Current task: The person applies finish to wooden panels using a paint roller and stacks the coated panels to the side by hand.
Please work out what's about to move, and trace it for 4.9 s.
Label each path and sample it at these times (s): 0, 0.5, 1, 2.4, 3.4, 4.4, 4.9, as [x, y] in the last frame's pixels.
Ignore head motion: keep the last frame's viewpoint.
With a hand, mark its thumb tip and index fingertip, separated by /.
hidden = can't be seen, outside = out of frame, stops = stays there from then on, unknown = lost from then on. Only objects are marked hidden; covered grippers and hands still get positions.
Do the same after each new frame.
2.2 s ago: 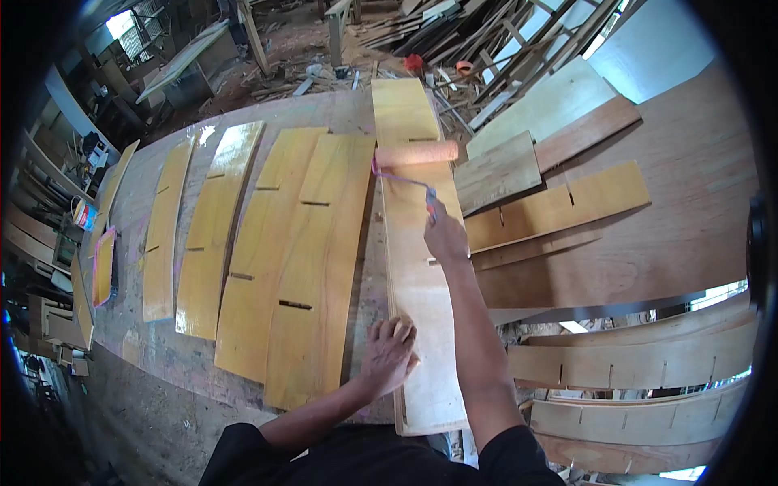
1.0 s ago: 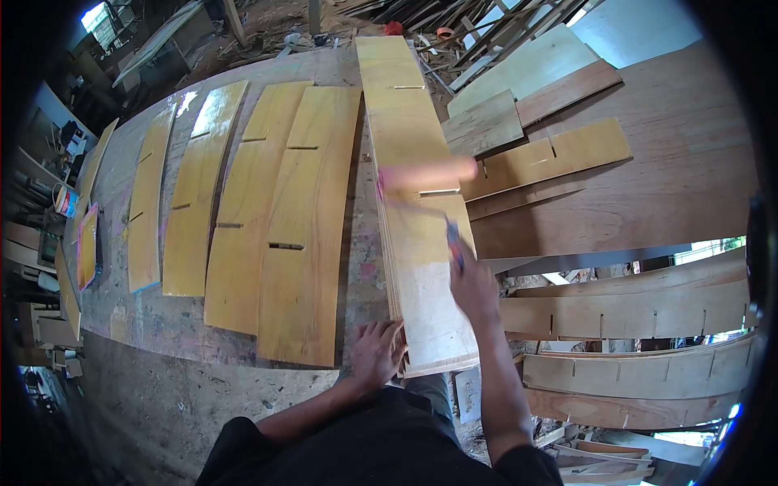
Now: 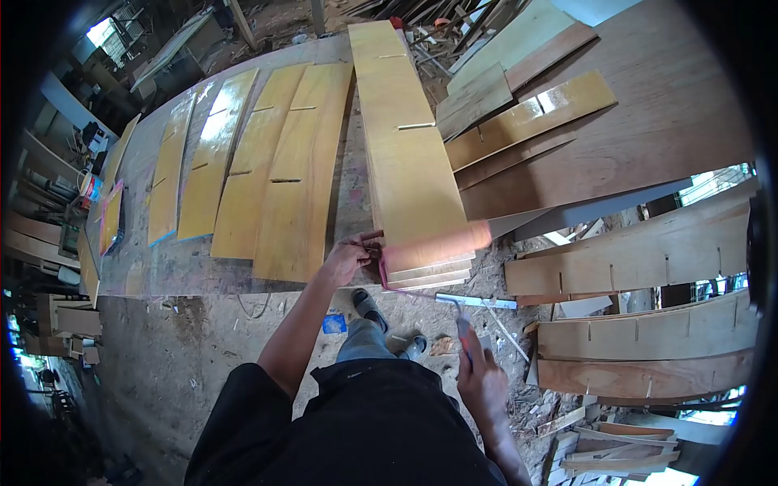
paint roller with pink-orange sleeve: [435, 248] [432, 256] [389, 135] [359, 35] [452, 241] [441, 190] [419, 140]
left hand: [367, 258]/[380, 237] [346, 240]/[356, 225] [362, 215]/[368, 209] [377, 193]/[375, 201] [385, 195]/[384, 191] [377, 202]/[382, 194] [382, 216]/[385, 211]
right hand: [462, 353]/[471, 323] [468, 368]/[475, 341] [413, 220]/[422, 196] [376, 57]/[382, 55] [471, 348]/[480, 321] [466, 300]/[476, 272] [448, 230]/[453, 196]

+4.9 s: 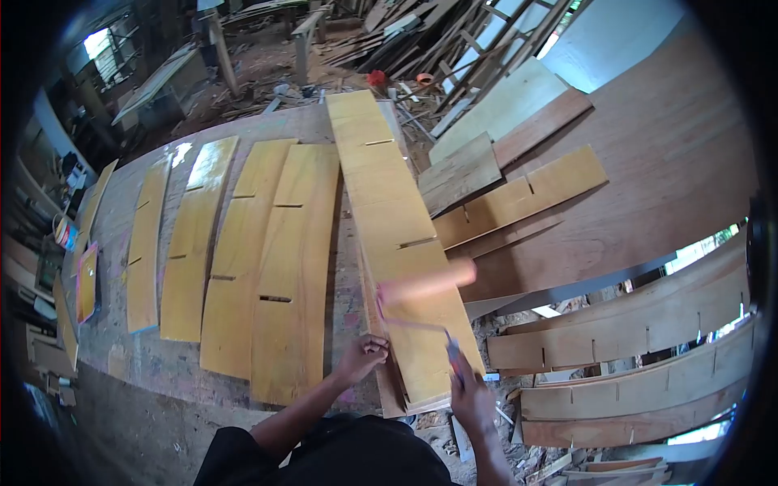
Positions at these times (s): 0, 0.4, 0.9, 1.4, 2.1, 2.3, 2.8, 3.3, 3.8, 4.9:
paint roller with pink-orange sleeve: [425, 283] [391, 180] [449, 338] [471, 272] [472, 313] [509, 304] [559, 274] [604, 285] [663, 319] [603, 186]
long slotted plywood panel: [397, 237] [394, 239] [405, 246] [415, 255] [427, 287] [435, 296] [453, 275] [524, 282] [592, 338] [569, 280]
left hand: [383, 352]/[385, 344] [385, 347]/[386, 340] [378, 353]/[389, 341] [396, 364]/[399, 350] [407, 381]/[415, 378] [410, 383]/[422, 377] [359, 242]/[401, 238] [452, 203]/[459, 208] [537, 294]/[546, 293] [517, 285]/[523, 287]
right hand: [453, 378]/[460, 350] [412, 250]/[423, 228] [470, 432]/[483, 418] [478, 378]/[487, 362] [489, 420]/[499, 406] [507, 419]/[517, 411] [556, 408]/[565, 403] [622, 414]/[628, 409] [673, 418]/[678, 414] [651, 247]/[654, 245]

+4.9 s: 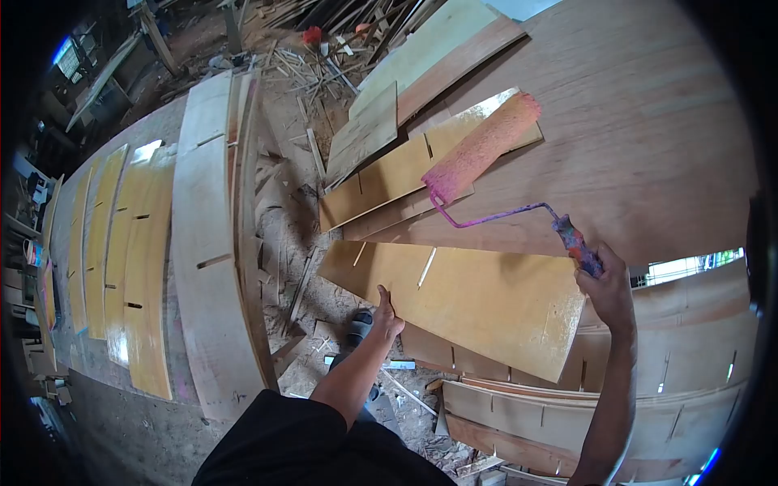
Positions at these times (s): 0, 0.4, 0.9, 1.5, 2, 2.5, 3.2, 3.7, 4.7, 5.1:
paint roller with pink-orange sleeve: [481, 148] [502, 91] [528, 149] [523, 265] [490, 345] [263, 298] [165, 200] [168, 193] [186, 107] [192, 86]
long slotted plywood panel: [438, 292] [441, 240] [461, 223] [449, 219] stops
long slotted plywood panel with dark marks at one end: [203, 249] [203, 249] [203, 249] [203, 249] [203, 249] [223, 243] [239, 243] [246, 236] stops
left hand: [377, 285]/[397, 283] [398, 250]/[412, 251] [442, 233]/[457, 242] [397, 366]/[397, 360] [310, 424]/[309, 410] [196, 352]/[171, 326] [188, 345]/[168, 311] [178, 323]/[168, 297] [183, 311]/[176, 296] [164, 269]/[153, 238]
right hand: [581, 272]/[588, 269] [583, 200]/[588, 194] [553, 273]/[561, 271] [487, 370]/[496, 374] [448, 421]/[456, 417] [273, 417]/[282, 417] [180, 280]/[197, 280] [179, 280]/[192, 264] [192, 146]/[203, 137] [199, 113]/[208, 110]

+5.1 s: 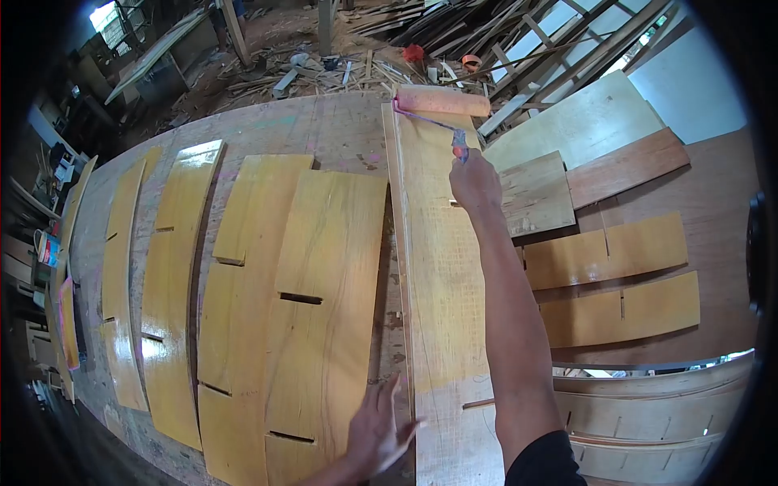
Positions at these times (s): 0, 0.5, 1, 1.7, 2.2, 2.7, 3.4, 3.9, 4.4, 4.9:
paint roller with pink-orange sleeve: [442, 102] [438, 86] [435, 86] [467, 178] [496, 369] [493, 481] outside outside outside outside
left hand: [421, 420]/[395, 375] [425, 363]/[418, 305] [421, 359]/[419, 302] [419, 369]/[413, 336] [380, 424]/[393, 406] [423, 435]/[440, 419] [433, 410]/[441, 386] [427, 410]/[442, 383] [423, 410]/[438, 383] [409, 409]/[427, 380]
right hand: [459, 158]/[466, 156] [452, 134]/[456, 132] [441, 136]/[447, 130] [473, 292]/[488, 261] [486, 462]/[509, 436] outside outside outside outside outside

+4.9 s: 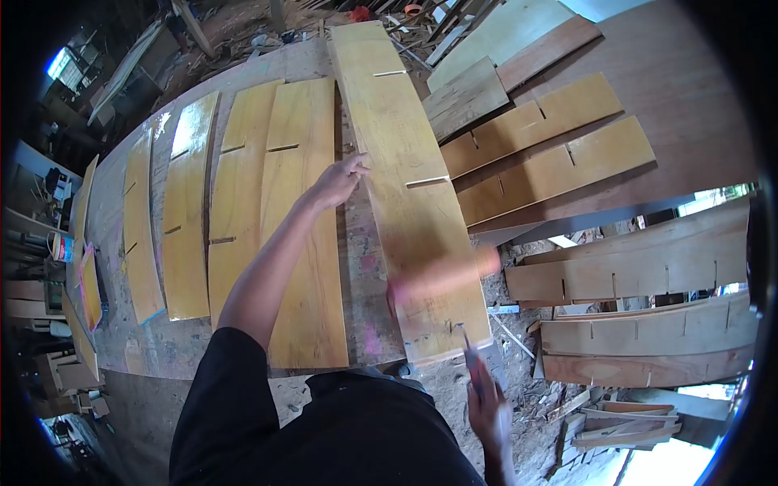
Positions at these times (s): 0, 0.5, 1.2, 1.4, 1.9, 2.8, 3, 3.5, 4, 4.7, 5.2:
paint roller with pink-orange sleeve: [444, 275] [405, 238] [401, 193] [376, 121] [341, 32] [388, 109] [440, 241] [473, 338] [479, 348] [454, 275] [403, 145]
left hand: [357, 174]/[366, 153] [351, 178]/[366, 157] [349, 236]/[347, 223] [371, 242]/[364, 237] [377, 233]/[369, 233] [383, 240]/[380, 240] [361, 246]/[362, 244] [393, 254]/[388, 258] [390, 253]/[386, 255] [391, 256]/[390, 258] [363, 181]/[352, 171]
right hand: [472, 390]/[485, 364] [451, 352]/[459, 322] [427, 308]/[440, 281] [405, 210]/[416, 186] [361, 63]/[369, 57] [419, 186]/[427, 163] [470, 354]/[482, 323] [488, 435]/[502, 413] [492, 440]/[505, 419] [483, 382]/[494, 355] [443, 238]/[451, 209]

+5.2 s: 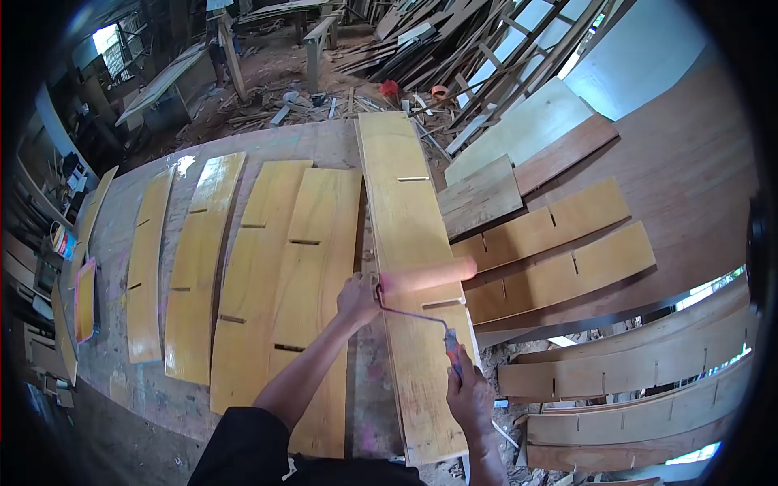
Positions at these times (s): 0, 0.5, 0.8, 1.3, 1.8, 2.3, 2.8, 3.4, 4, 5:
paint roller with pink-orange sleeve: [427, 277] [391, 167] [389, 164] [381, 121] [387, 126] [445, 302] [492, 471] [561, 376] [624, 389] [725, 352]
long slotted plywood panel with dark marks at one end: [418, 286] [418, 286] [418, 286] [418, 286] [418, 286] [418, 286] [414, 289] [421, 289] [440, 292] [575, 335]
left hand: [380, 298]/[372, 285] [385, 283]/[380, 254] [383, 281]/[379, 256] [385, 282]/[380, 258] [386, 287]/[382, 254] [376, 339]/[371, 324] [407, 412]/[406, 400] [418, 428]/[418, 426] [426, 400]/[451, 403] [585, 344]/[588, 340]
right hand: [451, 370]/[462, 344] [418, 231]/[426, 217] [416, 215]/[423, 199] [397, 155]/[403, 152] [401, 166]/[405, 159] [457, 399]/[473, 373] outside [492, 449]/[496, 445] [523, 459]/[530, 457] [677, 416]/[678, 416]

